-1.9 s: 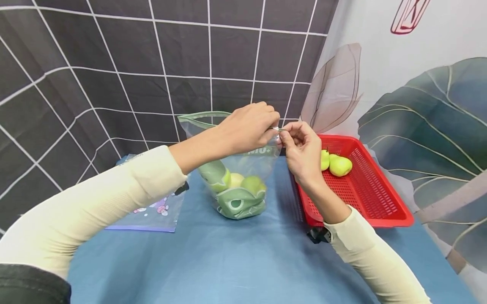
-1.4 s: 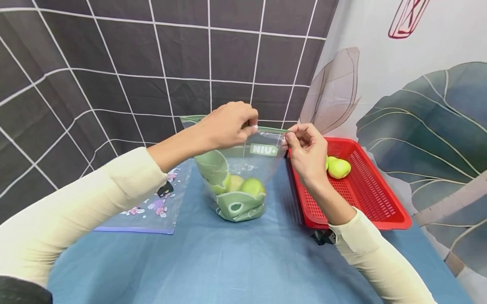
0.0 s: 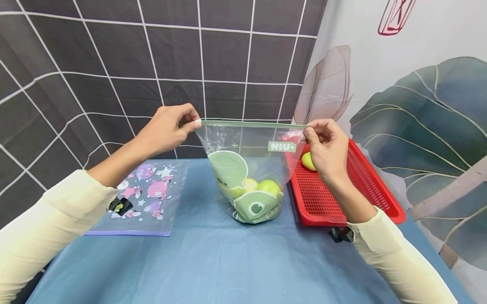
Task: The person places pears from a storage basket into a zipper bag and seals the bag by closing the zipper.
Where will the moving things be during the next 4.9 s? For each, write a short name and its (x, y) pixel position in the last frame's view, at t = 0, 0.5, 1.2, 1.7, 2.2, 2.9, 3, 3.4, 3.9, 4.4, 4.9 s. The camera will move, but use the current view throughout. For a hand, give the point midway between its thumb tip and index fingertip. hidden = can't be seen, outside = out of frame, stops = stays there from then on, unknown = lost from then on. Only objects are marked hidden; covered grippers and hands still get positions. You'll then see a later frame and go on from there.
green dinosaur zipper bag with fruit: (250, 169) (223, 160) (139, 190) (115, 194) (144, 178) (138, 176) (138, 177) (138, 180) (132, 182) (132, 185) (139, 188)
purple cartoon zipper bag: (143, 196) (143, 196) (143, 196) (143, 196) (143, 196) (143, 196) (143, 196) (134, 187) (157, 189) (192, 196) (221, 197)
left hand: (201, 123) (165, 111) (59, 128) (67, 122) (129, 126) (164, 191) (163, 190) (162, 195) (155, 195) (154, 195) (163, 192)
right hand: (310, 128) (281, 123) (191, 147) (169, 145) (203, 148) (192, 190) (184, 197) (172, 210) (194, 219) (240, 221) (259, 212)

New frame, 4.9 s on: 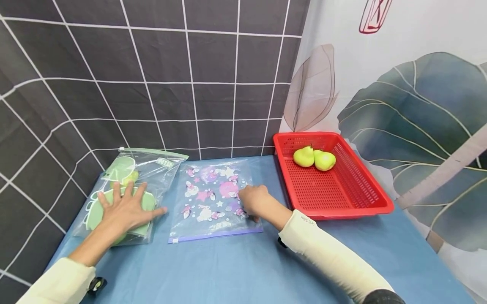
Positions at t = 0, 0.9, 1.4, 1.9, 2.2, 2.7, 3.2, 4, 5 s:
green dinosaur zipper bag with fruit: (131, 193) (125, 181) stops
purple cartoon zipper bag: (215, 198) (216, 188) (219, 184) (212, 179) (214, 181) (209, 181) (217, 167) (219, 174) (213, 172)
left hand: (155, 197) (221, 220) (229, 229) (230, 215) (231, 191) (229, 161) (211, 136) (223, 145) (224, 145)
right hand: (254, 211) (254, 188) (254, 198) (248, 205) (243, 189) (245, 163) (265, 145) (259, 158) (328, 150)

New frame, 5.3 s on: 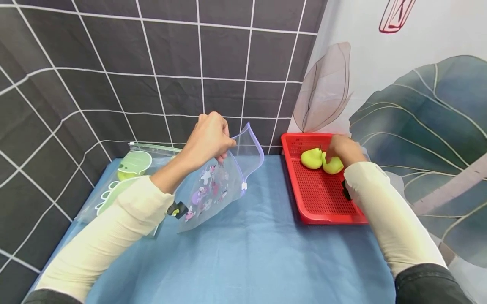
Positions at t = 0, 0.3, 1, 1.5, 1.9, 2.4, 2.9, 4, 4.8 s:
purple cartoon zipper bag: (219, 181) (217, 181) (217, 183) (218, 182) (217, 181) (216, 180) (221, 179) (226, 173) (224, 173)
green pear: (333, 165) (333, 165) (342, 157) (320, 134) (283, 124) (251, 143) (229, 177) (218, 182) (214, 184)
green pear: (311, 159) (311, 159) (311, 159) (311, 159) (311, 159) (311, 159) (311, 159) (311, 159) (309, 144)
left hand: (231, 145) (229, 147) (230, 147) (233, 149) (232, 148) (230, 145) (233, 144) (228, 133) (228, 135)
right hand: (335, 158) (333, 163) (344, 154) (326, 139) (288, 135) (259, 146) (265, 149) (322, 155) (320, 138)

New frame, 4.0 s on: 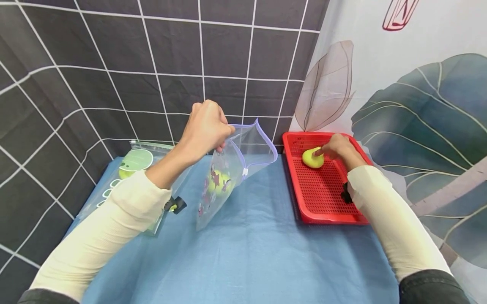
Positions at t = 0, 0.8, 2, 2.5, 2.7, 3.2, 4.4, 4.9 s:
purple cartoon zipper bag: (227, 172) (225, 172) (220, 174) (223, 174) (224, 174) (224, 171) (227, 175) (234, 156)
green pear: (219, 182) (217, 183) (217, 181) (216, 181) (217, 179) (216, 179) (209, 187) (220, 178)
green pear: (313, 158) (311, 144) (250, 141) (237, 167) (215, 196) (204, 206) (221, 214) (245, 182)
left hand: (229, 132) (229, 134) (227, 132) (228, 129) (226, 129) (227, 129) (213, 123) (205, 130)
right hand: (324, 154) (322, 138) (264, 134) (253, 139) (254, 141) (263, 158) (262, 171) (276, 132)

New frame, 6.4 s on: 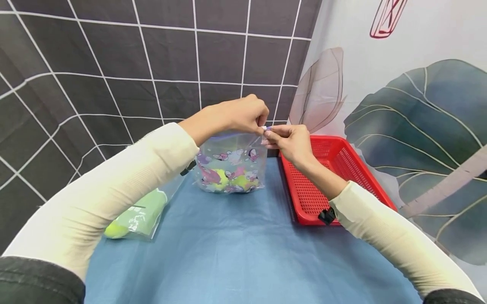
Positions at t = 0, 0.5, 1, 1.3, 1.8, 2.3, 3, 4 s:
purple cartoon zipper bag: (230, 159) (230, 160) (227, 162) (229, 163) (232, 163) (238, 162) (241, 163) hidden
green pear: (218, 179) (215, 180) (215, 180) (217, 180) (219, 181) (225, 184) (228, 189) hidden
green pear: (242, 182) (241, 183) (240, 185) (240, 186) (241, 188) (247, 189) (252, 191) hidden
left hand: (262, 128) (265, 134) (255, 132) (245, 131) (226, 129) (208, 127) (195, 131) unknown
right hand: (268, 131) (267, 135) (266, 134) (270, 136) (276, 136) (287, 136) (295, 137) unknown

